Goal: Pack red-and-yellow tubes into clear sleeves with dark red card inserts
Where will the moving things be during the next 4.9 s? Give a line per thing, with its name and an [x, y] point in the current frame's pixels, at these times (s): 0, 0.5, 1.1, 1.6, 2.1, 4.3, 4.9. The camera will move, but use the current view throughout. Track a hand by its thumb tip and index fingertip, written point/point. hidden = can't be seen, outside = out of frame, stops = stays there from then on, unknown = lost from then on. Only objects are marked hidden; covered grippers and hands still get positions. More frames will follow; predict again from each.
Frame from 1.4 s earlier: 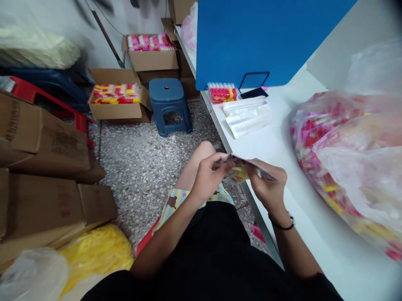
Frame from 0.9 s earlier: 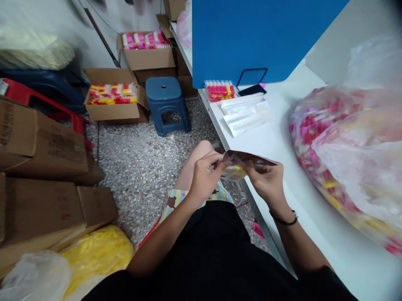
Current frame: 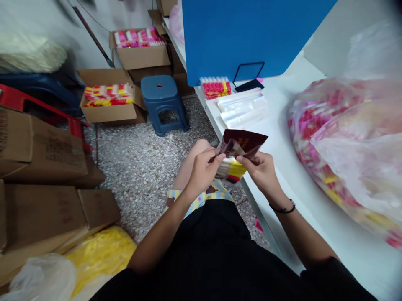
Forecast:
clear sleeve with dark red card and tubes: [239, 152] [236, 152] [243, 148] [251, 142] [262, 149] [383, 111] [355, 114]
left hand: [226, 154]/[223, 164] [223, 150]/[221, 161] [231, 151]/[228, 160] [236, 147]/[233, 150] [243, 146]/[243, 151] [202, 137]/[203, 135] [237, 143]/[236, 135]
right hand: [237, 156]/[237, 160] [231, 157]/[233, 165] [234, 158]/[230, 155] [249, 147]/[243, 156] [245, 156]/[239, 150] [325, 122]/[322, 130] [337, 118]/[341, 127]

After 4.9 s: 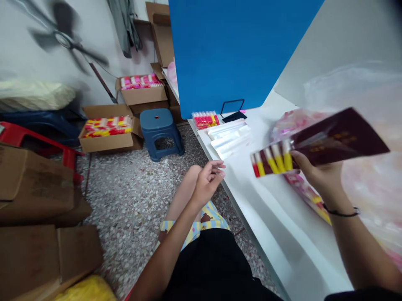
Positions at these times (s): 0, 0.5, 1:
clear sleeve with dark red card and tubes: [314, 146] [346, 137] [310, 156]
left hand: [226, 173]/[225, 164] [221, 164]/[219, 157] [228, 169]/[227, 162]
right hand: [302, 149]/[307, 155] [315, 163]/[303, 162] [290, 164]/[295, 164]

